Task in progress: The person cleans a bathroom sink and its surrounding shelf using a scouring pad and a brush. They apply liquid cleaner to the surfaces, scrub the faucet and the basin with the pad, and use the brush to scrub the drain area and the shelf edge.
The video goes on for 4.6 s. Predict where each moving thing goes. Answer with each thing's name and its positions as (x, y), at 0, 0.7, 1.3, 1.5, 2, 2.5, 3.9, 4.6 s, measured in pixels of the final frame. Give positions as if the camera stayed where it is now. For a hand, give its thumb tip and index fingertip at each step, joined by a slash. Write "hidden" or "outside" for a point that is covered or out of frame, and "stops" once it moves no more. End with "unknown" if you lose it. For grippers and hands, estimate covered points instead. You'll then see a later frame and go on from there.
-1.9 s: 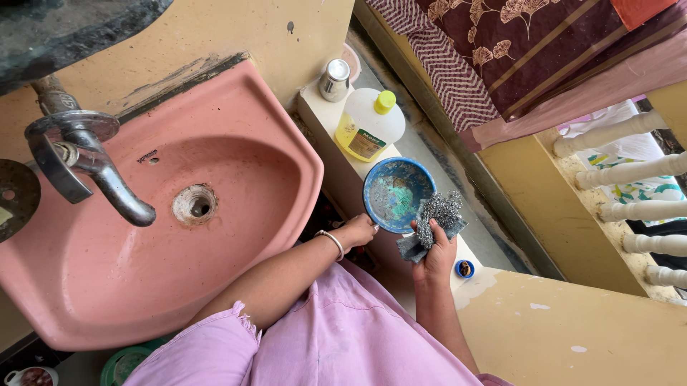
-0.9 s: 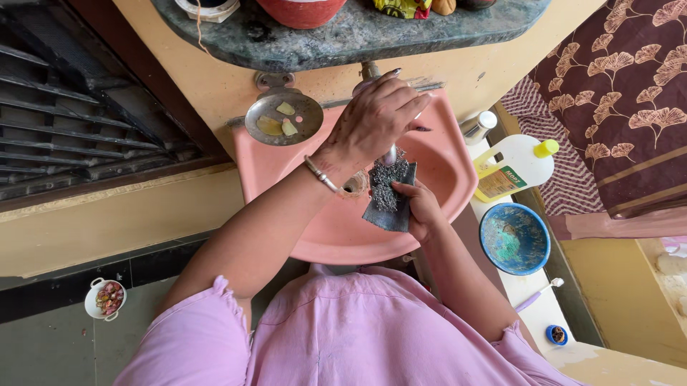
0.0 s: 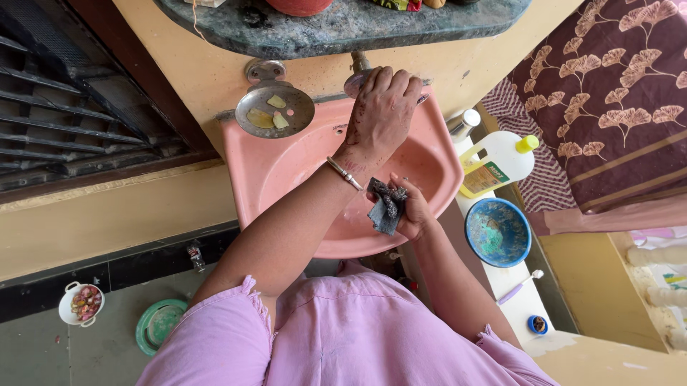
grey scouring pad with steel wool: (386, 206) (376, 192) (397, 181) (396, 179) (395, 174) (394, 179) (387, 180) (435, 85)
left hand: (407, 98)/(410, 86) (431, 111)/(420, 109) (381, 156)/(376, 137) (364, 182)/(359, 169) (369, 175)/(364, 168) (373, 169)/(382, 175) (376, 177)/(375, 173) (362, 167)/(370, 175)
right hand: (392, 172)/(388, 182) (373, 180)/(367, 173) (398, 179)/(390, 169) (395, 174)/(389, 173) (405, 153)/(387, 167) (392, 171)/(385, 168) (391, 168)/(387, 165) (439, 106)/(439, 83)

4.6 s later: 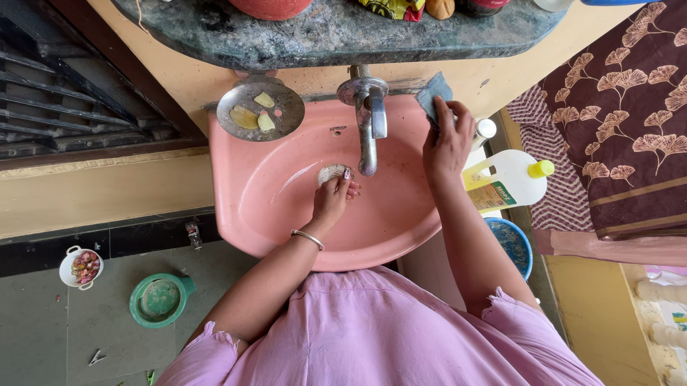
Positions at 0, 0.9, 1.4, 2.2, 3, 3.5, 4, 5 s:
grey scouring pad with steel wool: (435, 99) (391, 111) (424, 135) (393, 115) (395, 112) (383, 110) (418, 106) (411, 104)
left hand: (347, 175)/(355, 183) (344, 179)/(352, 192) (350, 185)/(356, 195) (356, 193)/(356, 201) (359, 198)/(354, 200) (396, 160)/(386, 113) (438, 146)/(424, 108) (422, 138)/(410, 107)
right hand: (436, 123)/(439, 98) (383, 132)/(385, 111) (421, 151)/(427, 133) (390, 123)/(392, 110) (392, 129)/(391, 113) (373, 142)/(374, 122) (413, 137)/(418, 114) (410, 130)/(420, 104)

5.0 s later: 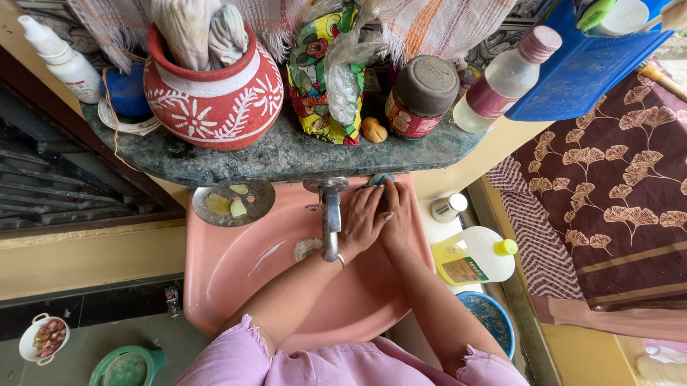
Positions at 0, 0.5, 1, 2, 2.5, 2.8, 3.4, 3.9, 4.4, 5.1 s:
grey scouring pad with steel wool: (380, 180) hidden hidden (305, 180) (294, 183) (325, 181) (387, 178) (290, 184) (290, 182) hidden
left hand: (390, 212)/(379, 184) (292, 209)/(286, 188) (315, 203)/(306, 195) (306, 200)/(308, 186) (295, 204)/(294, 197) (325, 184)/(336, 178) (365, 195)/(366, 190) (283, 209)/(283, 196) (282, 211)/(280, 199) (357, 176)/(359, 162)
right hand: (382, 202)/(389, 180) (311, 206)/(290, 194) (335, 208)/(321, 197) (332, 206)/(326, 198) (306, 192)/(300, 181) (368, 194)/(358, 181) (384, 195)/(376, 178) (310, 201)/(294, 189) (310, 199)/(296, 185) (375, 167)/(373, 160)

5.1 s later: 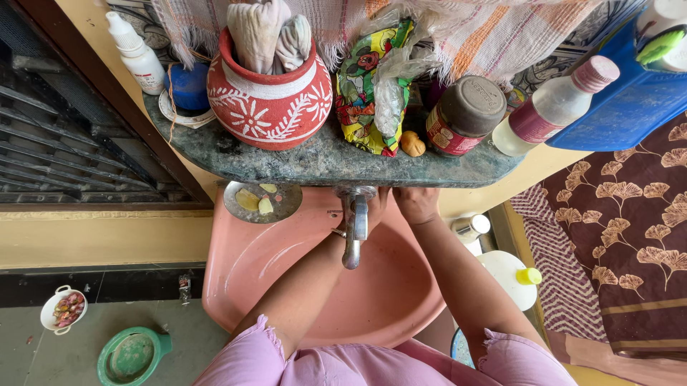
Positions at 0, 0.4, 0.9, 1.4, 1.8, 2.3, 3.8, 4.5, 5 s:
left hand: (378, 186)/(383, 173) (356, 193)/(348, 188) (367, 192)/(361, 185) (392, 180)/(384, 174) (382, 186)/(373, 178) (367, 201)/(360, 192) (392, 193)/(391, 180) (438, 182)/(437, 176) (437, 171)/(431, 166)
right hand: (398, 180)/(397, 173) (381, 185)/(377, 181) (386, 192)/(374, 183) (390, 170)/(384, 156) (396, 184)/(380, 175) (382, 201)/(367, 192) (413, 188)/(405, 179) (459, 178)/(457, 169) (462, 164)/(466, 155)

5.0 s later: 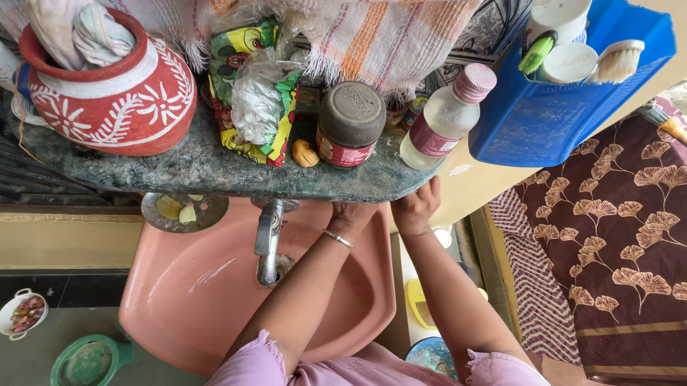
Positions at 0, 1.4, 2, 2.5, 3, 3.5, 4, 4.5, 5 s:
left hand: (380, 186)/(376, 180) (348, 163)/(342, 156) (351, 166)/(340, 161) (318, 192)/(308, 188) (307, 208)/(304, 200) (295, 194)/(304, 193) (329, 199)/(316, 192) (354, 206)/(324, 181) (385, 188)/(371, 176)
right hand: (397, 180)/(398, 171) (343, 156)/(336, 148) (341, 155)/(336, 142) (318, 189)/(306, 180) (314, 210)/(306, 197) (323, 198)/(317, 187) (327, 186)/(323, 172) (320, 181)/(315, 157) (342, 161)/(339, 136)

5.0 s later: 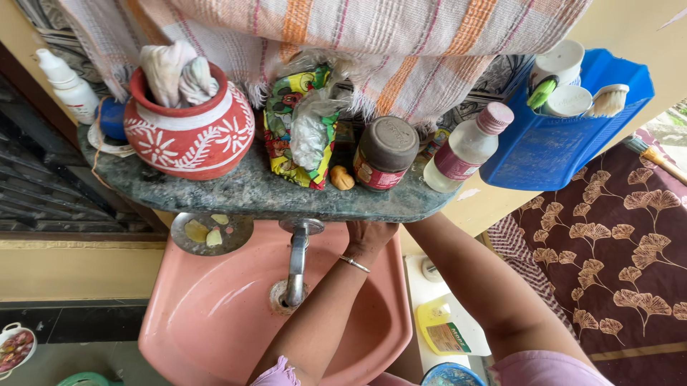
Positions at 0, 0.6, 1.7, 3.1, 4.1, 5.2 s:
grey scouring pad with steel wool: hidden hidden hidden (347, 216) hidden (252, 252)
left hand: (402, 204)/(388, 193) (407, 216)/(406, 205) (405, 236)/(396, 210) (405, 253)/(368, 213) (399, 255)/(386, 212) (239, 307)/(252, 275)
right hand: (364, 178)/(361, 156) (392, 183)/(395, 164) (402, 197)/(403, 186) (383, 227)/(370, 214) (396, 219)/(395, 207) (263, 281)/(266, 271)

